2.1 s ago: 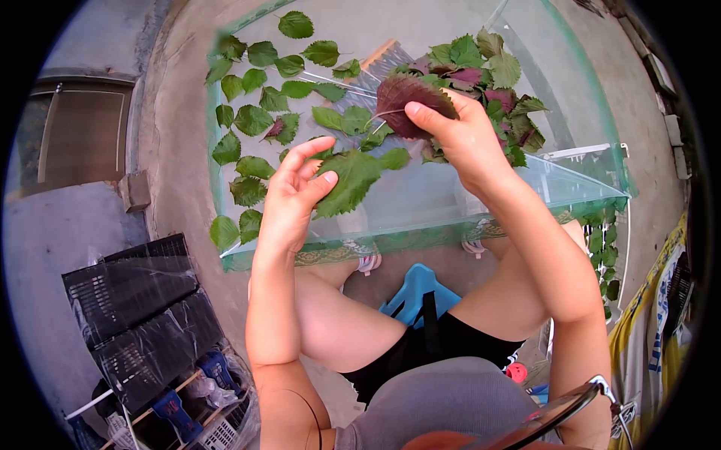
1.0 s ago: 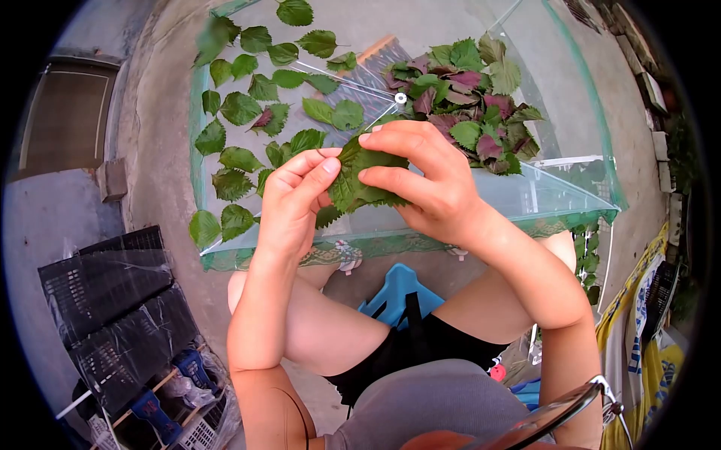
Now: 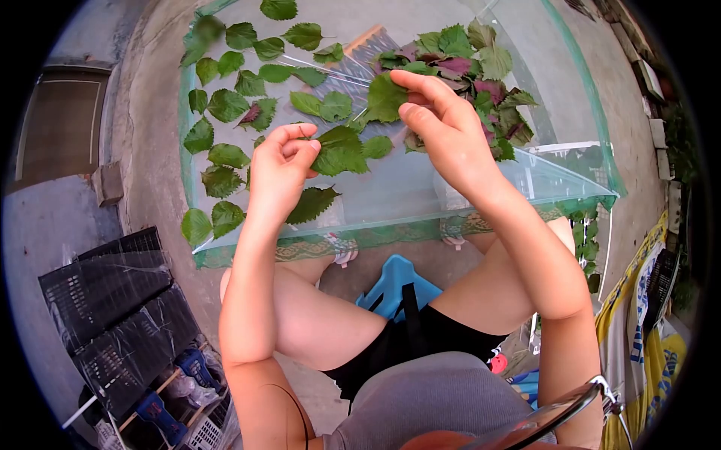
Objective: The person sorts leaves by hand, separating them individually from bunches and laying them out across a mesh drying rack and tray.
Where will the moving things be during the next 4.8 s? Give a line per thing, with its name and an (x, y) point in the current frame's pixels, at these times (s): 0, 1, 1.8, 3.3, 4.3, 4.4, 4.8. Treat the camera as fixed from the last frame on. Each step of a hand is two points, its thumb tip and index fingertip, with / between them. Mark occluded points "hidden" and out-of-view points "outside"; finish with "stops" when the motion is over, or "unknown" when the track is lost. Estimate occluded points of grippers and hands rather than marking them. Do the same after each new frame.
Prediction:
large purple-backed green leaf: (339, 152) (333, 174) (333, 174) hidden hidden hidden hidden
small green leaf: (385, 98) (385, 112) (314, 117) (345, 124) (299, 130) (308, 129) (317, 133)
bunch of green and purple leaves: (496, 118) (496, 118) (448, 122) (496, 100) (342, 135) (351, 132) (361, 142)
jagged purple-backed leaf: hidden hidden hidden hidden (320, 85) (332, 85) (352, 94)
left hand: (315, 144)/(311, 131) (333, 145)/(326, 132) (322, 108)/(327, 109) (350, 123)/(357, 112) (349, 147)/(347, 115) (357, 146)/(353, 118) (363, 151)/(361, 123)
right hand: (404, 111)/(394, 87) (406, 117)/(390, 97) (448, 129)/(449, 103) (507, 78)/(498, 74) (407, 146)/(379, 115) (395, 138)/(394, 95) (406, 106)/(401, 101)

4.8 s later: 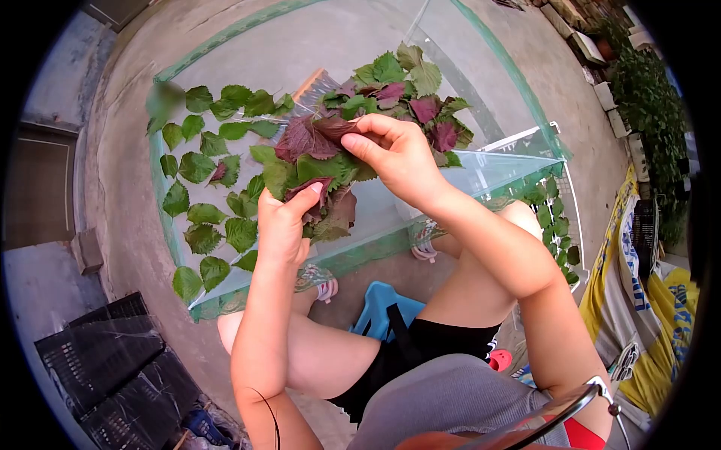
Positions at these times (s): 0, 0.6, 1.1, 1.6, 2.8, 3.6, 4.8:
small green leaf: (278, 177) (198, 192) (230, 187) (277, 185) (260, 181) (270, 183) (278, 182)
bunch of green and purple leaves: (315, 178) (237, 191) (264, 190) (313, 192) (301, 185) (305, 192) (321, 185)
small green leaf: (336, 128) (332, 218) (340, 214) (340, 214) (340, 214) hidden hidden
jagged purple-backed leaf: (302, 138) (218, 141) (263, 141) (315, 155) (382, 202) stops
broad green leaf: hidden hidden hidden hidden (300, 176) (363, 153) (449, 176)
folded purple and green leaf: hidden hidden hidden hidden (299, 203) (307, 206) (320, 206)
pointed purple-backed green leaf: hidden hidden hidden hidden (276, 153) (290, 158) (307, 160)
left hand: (319, 185)/(313, 162) (236, 189)/(226, 168) (269, 194)/(263, 171) (318, 199)/(313, 175) (298, 188)/(296, 170) (296, 174)/(301, 167) (305, 175)/(305, 165)
right hand: (347, 140)/(343, 137) (355, 210)/(339, 205) (351, 188)/(335, 179) (332, 154)/(339, 125) (381, 178)/(369, 172) (376, 142)/(373, 136) (450, 156)/(443, 152)

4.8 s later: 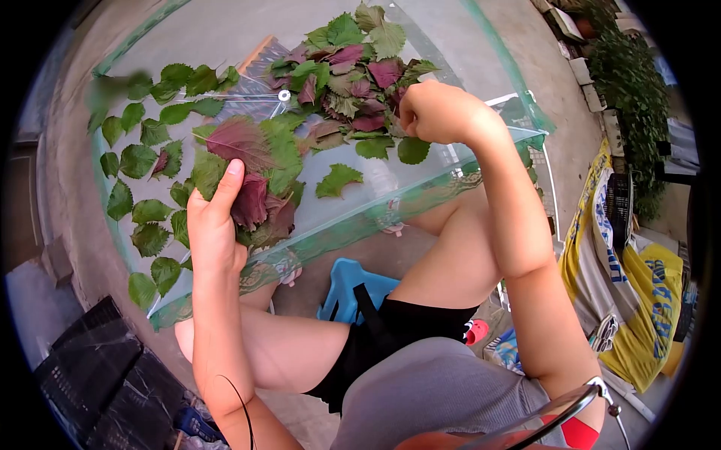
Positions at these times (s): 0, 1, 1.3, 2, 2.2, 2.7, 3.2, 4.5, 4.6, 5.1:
bunch of green and purple leaves: (250, 174) (260, 177) (266, 187) (262, 173) (259, 173) (259, 170) (273, 172) (220, 164) stops
folded purple and green leaf: (250, 200) (265, 193) (271, 165) (426, 79) (438, 108) (451, 131) stops
pointed purple-backed green leaf: (239, 142) (249, 139) (248, 140) (247, 142) (243, 141) (238, 139) (253, 141) (194, 141) stops
left hand: (236, 160)/(239, 147) (239, 156)/(252, 152) (238, 157)/(255, 148) (229, 157)/(248, 147) (227, 159)/(244, 150) (219, 156)/(238, 146) (236, 154)/(259, 142) (187, 159)/(207, 141) stops
right hand: (415, 124)/(407, 120) (290, 176)/(291, 164) (298, 150)/(294, 130) (447, 73)/(422, 58) (462, 100)/(435, 86) (481, 137)/(452, 128) (331, 212)/(319, 166) (345, 159)/(317, 147) (350, 167)/(321, 155) (359, 167)/(336, 159)

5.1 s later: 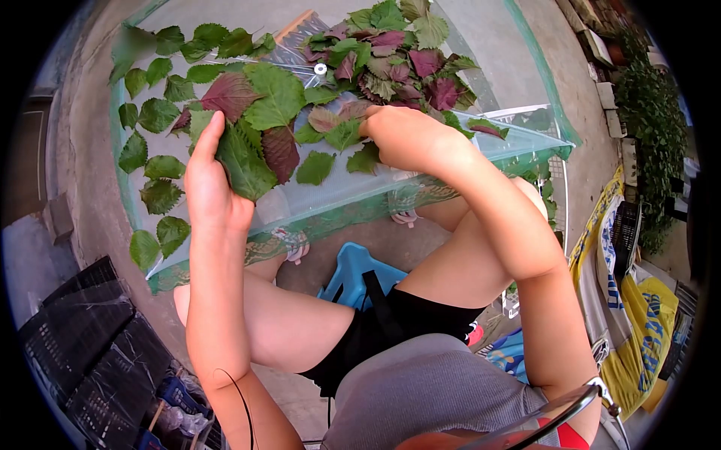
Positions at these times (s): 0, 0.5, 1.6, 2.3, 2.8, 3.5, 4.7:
bunch of green and purple leaves: (255, 126) (284, 128) (281, 119) (306, 127) (326, 130) (311, 131) (332, 158)
round green leaf: hidden (309, 91) (395, 58) (514, 84) stops
olive green leaf: hidden hidden (311, 91) (320, 102) (373, 115) (507, 48) (516, 51)
pointed purple-backed green leaf: (231, 96) (266, 94) (260, 99) (271, 105) (312, 107) (296, 106) (526, 93)
left hand: (219, 114)/(243, 100) (262, 110)/(277, 99) (272, 111)/(271, 111) (293, 116)/(286, 112) (330, 117)/(325, 114) (316, 121)/(313, 110) (341, 136)/(341, 127)
right hand: (393, 148)/(370, 138) (333, 114)/(342, 82) (426, 57)/(402, 33) (520, 83)/(515, 79) (378, 99)/(367, 73) (523, 45)/(528, 34) (540, 88)/(543, 83)

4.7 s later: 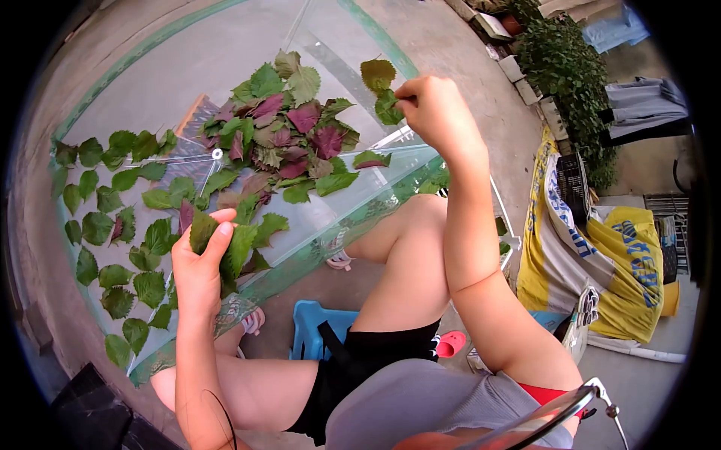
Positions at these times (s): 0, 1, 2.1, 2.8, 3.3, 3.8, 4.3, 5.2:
bunch of green and purple leaves: (228, 245) (203, 244) (193, 256) (194, 260) (194, 242) (181, 248) (190, 248) (193, 230)
small dark green leaf: hidden (234, 241) (300, 91) (332, 91) stops
serrated green leaf: hidden hidden hidden hidden (213, 246) (293, 205) (323, 200) (329, 197)
left hand: (228, 225)/(229, 216) (180, 209)/(191, 195) (168, 218)/(181, 202) (169, 219)/(182, 203) (157, 218)/(170, 197) (148, 223)/(159, 203) (161, 217)/(174, 200) (184, 215)/(204, 201)
right hand: (401, 105)/(404, 98) (243, 259)/(227, 204) (299, 90)/(286, 89) (350, 77)/(346, 59) (225, 258)/(218, 237) (292, 184)/(276, 176) (327, 185)/(325, 173) (284, 108)/(286, 101)

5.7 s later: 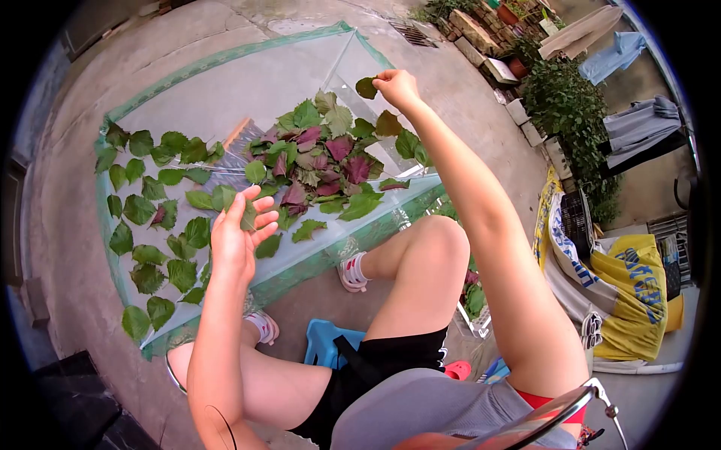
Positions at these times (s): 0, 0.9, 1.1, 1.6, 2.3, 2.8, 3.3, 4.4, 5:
bunch of green and purple leaves: (243, 210) (207, 218) (195, 230) hidden hidden hidden hidden hidden hidden
handful of mixed leaves: hidden (288, 151) (288, 151) (288, 151) (319, 152) (311, 150) (284, 129) (240, 123) (233, 123)
left hand: (239, 193)/(256, 190) (197, 200)/(210, 192) (191, 212)/(200, 206) (212, 174)/(206, 168) (332, 177)/(328, 140) (306, 159)/(308, 142) (280, 138)/(274, 111) (227, 112)/(231, 118) (230, 112)/(225, 122)
right hand: (376, 82)/(380, 80) (273, 275)/(270, 266) (286, 303)/(286, 295) (277, 293)/(276, 287) (280, 261)/(281, 254) (286, 256)/(285, 252) (287, 261)/(285, 255) (284, 260)/(278, 251) (287, 260)/(279, 245)

